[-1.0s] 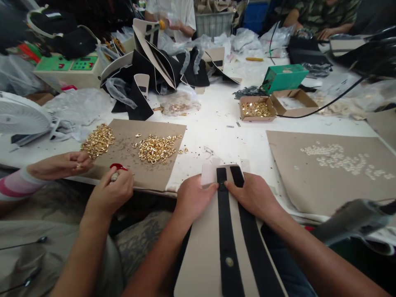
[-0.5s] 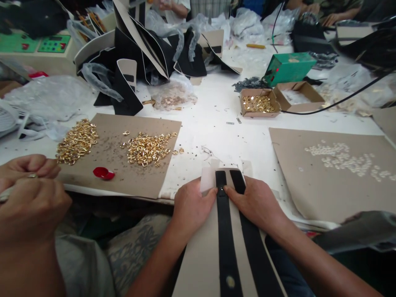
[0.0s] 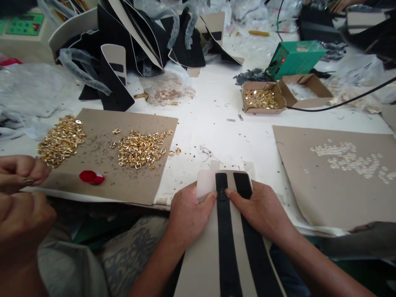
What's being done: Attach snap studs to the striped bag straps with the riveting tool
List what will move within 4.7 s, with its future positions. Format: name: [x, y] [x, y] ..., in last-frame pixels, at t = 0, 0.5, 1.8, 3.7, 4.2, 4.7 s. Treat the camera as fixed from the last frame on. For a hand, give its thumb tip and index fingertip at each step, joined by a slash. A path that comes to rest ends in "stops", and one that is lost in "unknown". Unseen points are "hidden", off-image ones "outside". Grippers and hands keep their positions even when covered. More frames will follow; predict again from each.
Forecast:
beige bag panel with black stripes: [231, 239] [233, 248] [230, 232] [230, 215] [231, 241] [232, 241]
left hand: [214, 192]/[215, 194] [217, 227]/[218, 227] [213, 191]/[211, 194] [225, 198]/[220, 186] [226, 208]/[224, 198] [228, 210]/[224, 200]
right hand: [230, 188]/[231, 193] [232, 220]/[237, 231] [229, 188]/[231, 192] [333, 167]/[325, 166] [357, 167]/[355, 187] outside/[329, 287]

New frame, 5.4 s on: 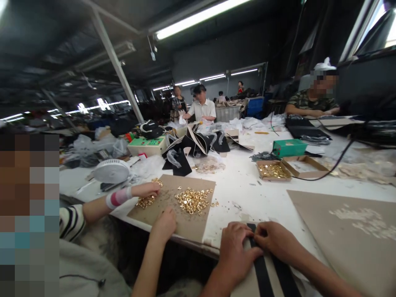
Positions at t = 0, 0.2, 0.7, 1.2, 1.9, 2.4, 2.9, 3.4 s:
beige bag panel with black stripes: [267, 271] [265, 264] [267, 277] [273, 280] [275, 291] [271, 286] [273, 289] [270, 286]
gray riveting tool with orange tether: outside outside outside outside [330, 218] [280, 202] [274, 203] [261, 207]
left hand: [262, 256]/[254, 237] [260, 255]/[254, 239] [259, 248]/[256, 236] [262, 248]/[258, 234] [263, 247]/[258, 234] [264, 249]/[260, 234] [265, 248]/[259, 233] [262, 243]/[255, 227]
right hand: [258, 236]/[258, 242] [258, 236]/[257, 242] [259, 234]/[257, 238] outside [299, 224]/[300, 216] [253, 208]/[259, 215] [249, 212]/[257, 218] [242, 220]/[248, 221]

